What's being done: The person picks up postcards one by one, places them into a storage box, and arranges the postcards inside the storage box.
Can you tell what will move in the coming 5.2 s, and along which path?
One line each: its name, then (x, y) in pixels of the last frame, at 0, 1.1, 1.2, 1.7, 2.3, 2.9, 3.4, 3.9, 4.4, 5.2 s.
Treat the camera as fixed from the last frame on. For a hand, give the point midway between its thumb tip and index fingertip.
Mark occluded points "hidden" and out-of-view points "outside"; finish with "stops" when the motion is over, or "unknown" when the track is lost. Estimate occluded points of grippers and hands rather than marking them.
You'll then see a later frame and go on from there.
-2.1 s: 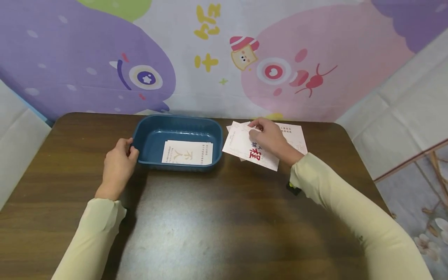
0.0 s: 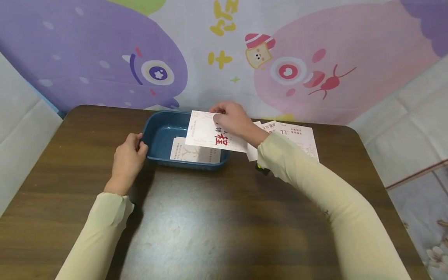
postcard with large red Chinese characters: (217, 131) (194, 130) (194, 131) (191, 136) (194, 144) (195, 150) stops
right hand: (211, 116) (190, 115) (189, 116) (187, 123) (189, 131) (190, 138) (190, 141) (193, 143) (193, 143) (201, 134)

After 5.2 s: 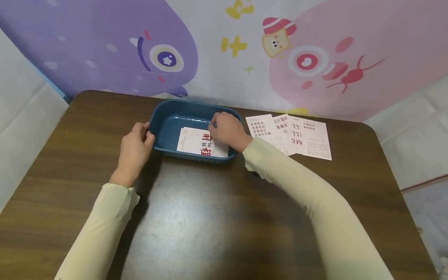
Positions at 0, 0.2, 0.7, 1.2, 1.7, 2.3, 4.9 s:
right hand: (209, 126) (214, 125) (222, 116) (249, 114) (274, 118) (307, 130) (328, 137)

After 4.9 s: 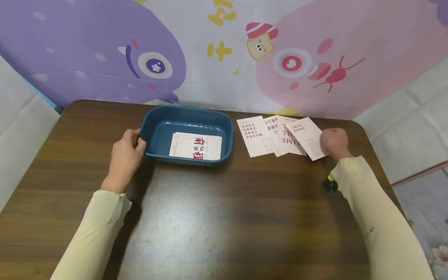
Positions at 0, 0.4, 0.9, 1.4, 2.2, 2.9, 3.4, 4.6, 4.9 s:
postcard with two small red Chinese text lines: (308, 138) (303, 136) (295, 138) (293, 140) (284, 141) (277, 137) (271, 135) (253, 131) (252, 132)
right hand: (318, 135) (307, 127) (296, 126) (291, 127) (281, 126) (272, 122) (264, 120) (252, 118) (250, 118)

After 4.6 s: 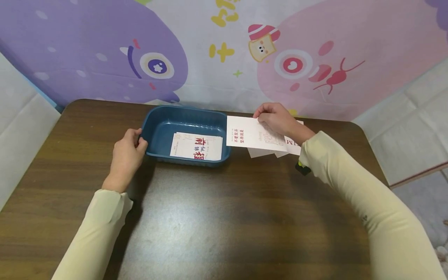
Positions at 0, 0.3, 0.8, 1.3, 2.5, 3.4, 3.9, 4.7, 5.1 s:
postcard with two small red Chinese text lines: (256, 133) (255, 134) (249, 133) (244, 133) (224, 133) (207, 134) (203, 135) (197, 139) (196, 144)
right hand: (253, 119) (251, 119) (247, 119) (242, 118) (226, 118) (211, 120) (206, 121) (202, 124) (200, 129)

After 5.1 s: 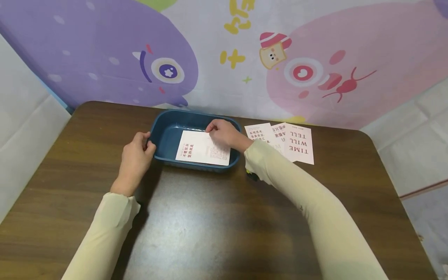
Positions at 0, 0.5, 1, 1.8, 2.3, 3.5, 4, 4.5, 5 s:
right hand: (208, 133) (206, 137) (205, 141) (206, 142) (207, 142) (217, 125) (237, 122) (259, 122) (277, 126)

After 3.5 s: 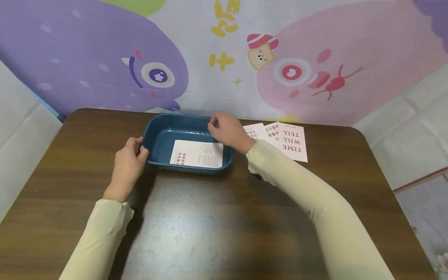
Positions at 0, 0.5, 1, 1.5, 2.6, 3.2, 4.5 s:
right hand: (209, 127) (229, 124) (251, 123) (269, 125) (297, 139) (296, 145) (295, 142)

